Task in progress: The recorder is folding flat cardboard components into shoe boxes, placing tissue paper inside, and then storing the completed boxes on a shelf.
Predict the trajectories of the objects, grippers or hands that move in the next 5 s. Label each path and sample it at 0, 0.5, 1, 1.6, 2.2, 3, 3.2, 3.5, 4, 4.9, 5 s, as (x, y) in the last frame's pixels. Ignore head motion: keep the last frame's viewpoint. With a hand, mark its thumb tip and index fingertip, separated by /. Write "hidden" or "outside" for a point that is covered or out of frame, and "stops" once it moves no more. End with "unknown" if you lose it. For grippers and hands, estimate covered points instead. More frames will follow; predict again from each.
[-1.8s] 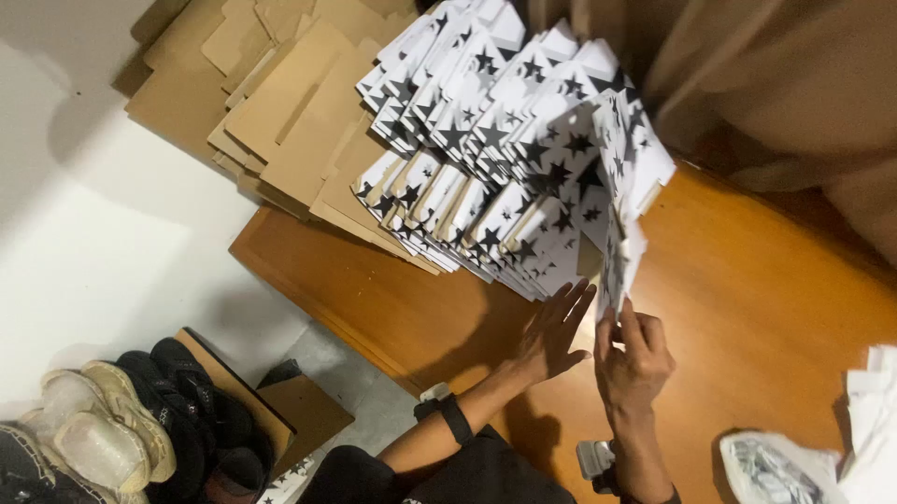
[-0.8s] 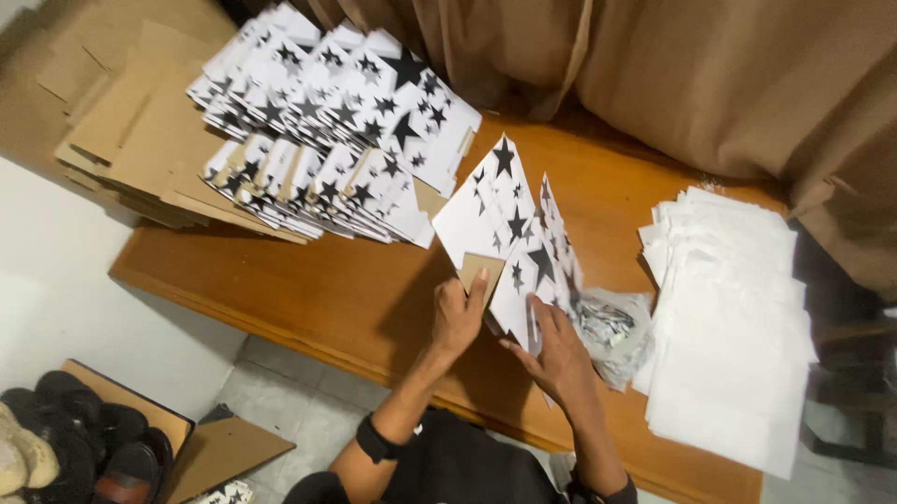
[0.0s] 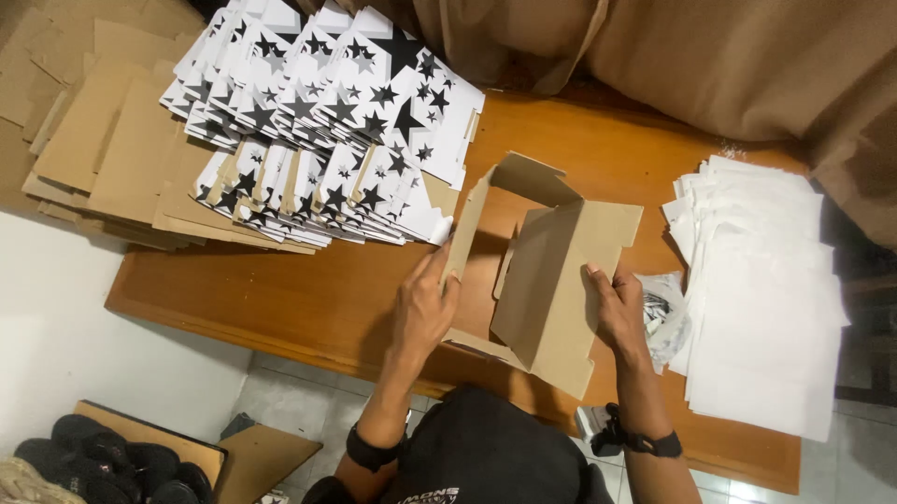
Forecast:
star-patterned shoe box: (538, 273) (543, 277) (540, 270) (532, 274) (541, 275) (525, 256) (520, 268) (526, 276) (516, 304) stops
left hand: (451, 273)/(450, 237) (496, 281)/(496, 245) (516, 305)/(515, 247) (505, 327)/(516, 276) (525, 220)/(508, 177) (484, 189)/(479, 192) (459, 227)/(451, 231) (450, 289)/(450, 254) (459, 331)/(465, 291) (450, 339)/(472, 299) (450, 339)/(471, 300)
right hand: (592, 268)/(583, 268) (584, 261)/(590, 253) (544, 294)/(586, 249) (533, 279)/(561, 249) (541, 283)/(589, 255) (565, 287)/(592, 280) (602, 267)/(604, 275) (611, 265)/(602, 256) (540, 341)/(563, 301) (555, 358)/(550, 319) (553, 358)/(547, 318)

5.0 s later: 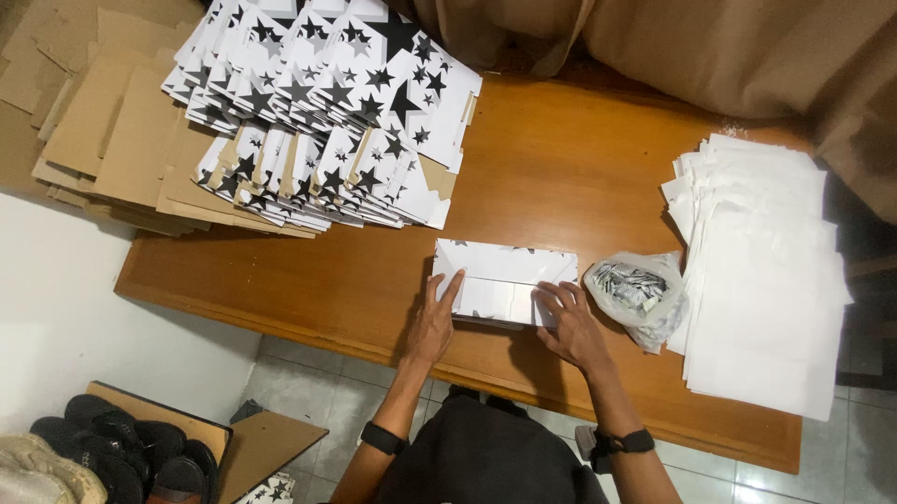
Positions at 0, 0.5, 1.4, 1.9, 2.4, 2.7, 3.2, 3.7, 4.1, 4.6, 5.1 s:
star-patterned shoe box: (505, 283) (506, 285) (500, 288) (503, 283) (519, 254) (540, 227) (526, 262) (519, 278) (534, 257) (532, 268) (530, 275)
left hand: (440, 310)/(461, 272) (438, 322)/(467, 284) (463, 324)/(461, 288) (470, 307)/(461, 273) (476, 297)/(435, 253) (472, 278)/(445, 242) (459, 305)/(437, 274) (425, 256)/(430, 245) (470, 301)/(482, 308) (485, 223)/(464, 198) (468, 289)/(450, 263)
right hand: (541, 332)/(537, 293) (534, 331)/(540, 293) (528, 325)/(534, 294) (532, 314)/(553, 275) (547, 299)/(598, 268) (600, 280)/(613, 271) (568, 311)/(590, 306) (551, 328)/(548, 319) (584, 296)/(599, 266) (605, 303)/(576, 318) (623, 282)/(605, 279)

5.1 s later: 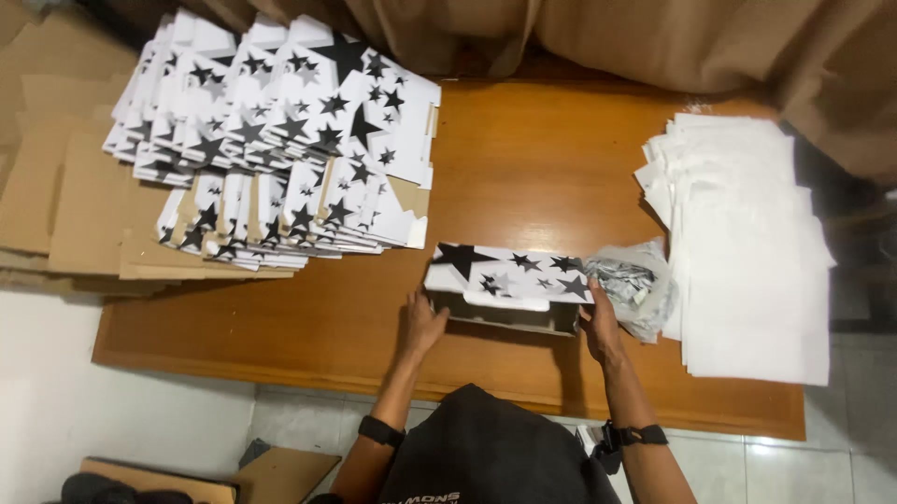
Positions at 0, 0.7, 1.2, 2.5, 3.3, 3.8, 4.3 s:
star-patterned shoe box: (506, 287) (506, 275) (506, 274) (499, 211) stops
white tissue paper sheet: (755, 301) (755, 301) (755, 301) (755, 301) (755, 301) (758, 316) (785, 311)
left hand: (446, 310)/(425, 286) (460, 286)/(441, 255) (449, 316)/(426, 288) (569, 322)/(553, 281) (766, 350)/(738, 325) (740, 356)/(744, 329) (764, 348)/(761, 330)
right hand: (596, 284)/(579, 281) (572, 298)/(573, 259) (569, 308)/(582, 280) (651, 333)/(685, 307) (839, 367)/(860, 354) (833, 372)/(881, 367) (782, 398)/(811, 346)

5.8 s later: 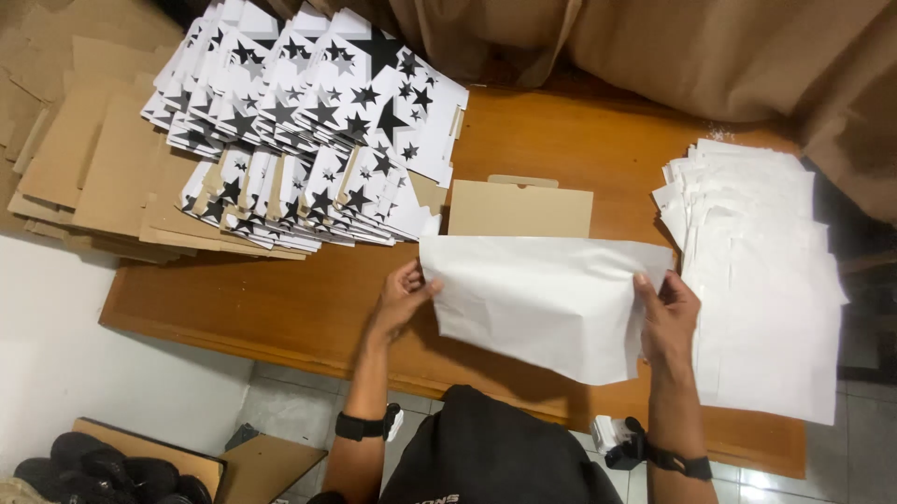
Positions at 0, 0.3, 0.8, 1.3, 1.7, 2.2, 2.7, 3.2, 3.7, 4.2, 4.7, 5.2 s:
white tissue paper sheet: (541, 302) (517, 291) (511, 281) (511, 266) (515, 272) (512, 282) (511, 289) stops
left hand: (441, 281)/(437, 264) (432, 273)/(429, 272) (438, 262)/(432, 264) (439, 250)/(426, 235) (487, 290)/(491, 250) (490, 301)/(492, 262) (471, 301)/(498, 262) (469, 302)/(498, 263) (508, 285)/(511, 272) (643, 305)/(640, 298) (629, 284)/(632, 284) (669, 283)/(666, 275)
right hand: (637, 277)/(639, 280) (604, 264)/(604, 265) (590, 258)/(595, 262) (571, 251)/(591, 230) (529, 296)/(523, 260) (525, 304)/(528, 262) (538, 306)/(525, 265) (535, 317)/(529, 268) (561, 298)/(553, 281) (688, 325)/(686, 310) (667, 301)/(664, 284) (684, 294)/(685, 277)

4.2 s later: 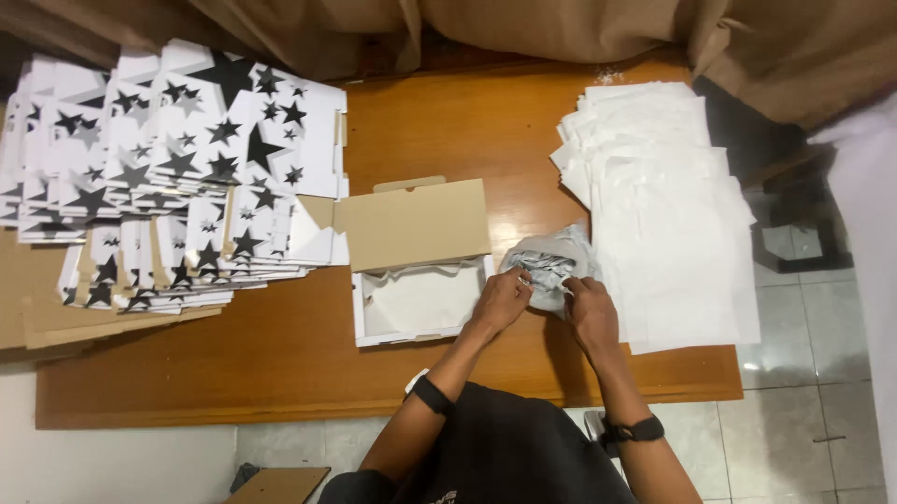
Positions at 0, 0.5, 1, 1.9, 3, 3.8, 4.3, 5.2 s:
star-patterned shoe box: (419, 269) (419, 269) (419, 269) (419, 269) (418, 267) (414, 303) (412, 309) (415, 311)
small silica gel packet: hidden hidden (551, 263) (455, 309) (387, 301) hidden hidden hidden
left hand: (529, 287)/(527, 279) (522, 265)/(526, 263) (548, 260)/(545, 251) (443, 315)/(444, 308) (333, 246)/(327, 237) (309, 288)/(329, 285) (348, 344)/(338, 325) (388, 361)/(393, 347)
right hand: (570, 298)/(566, 283) (553, 276)/(547, 260) (559, 269)/(559, 251) (459, 307)/(460, 299) (454, 238)/(473, 221) (479, 261)/(466, 257) (424, 341)/(441, 307) (425, 356)/(416, 330)

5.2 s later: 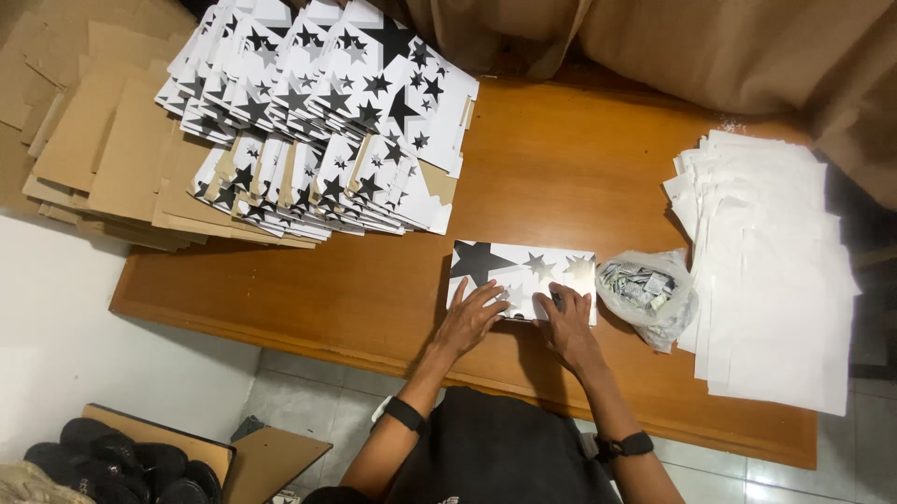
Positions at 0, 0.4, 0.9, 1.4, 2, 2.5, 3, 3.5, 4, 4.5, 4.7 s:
star-patterned shoe box: (521, 283) (524, 281) (522, 281) (524, 281) (525, 275) (515, 278) (504, 279) (415, 349) (35, 465) outside hidden
left hand: (497, 318)/(507, 306) (503, 320)/(511, 305) (506, 323)/(511, 307) (509, 321)/(513, 309) (509, 314)/(515, 304) (545, 346)/(542, 339) (568, 349)/(517, 328) (459, 426)/(412, 417) outside outside outside
right hand: (537, 323)/(537, 296) (532, 328)/(524, 311) (527, 330)/(516, 316) (527, 331)/(520, 315) (527, 313)/(527, 304) (606, 280)/(605, 251) (584, 292)/(577, 257) (494, 379)/(489, 337) (284, 470)/(271, 423) (4, 422)/outside outside

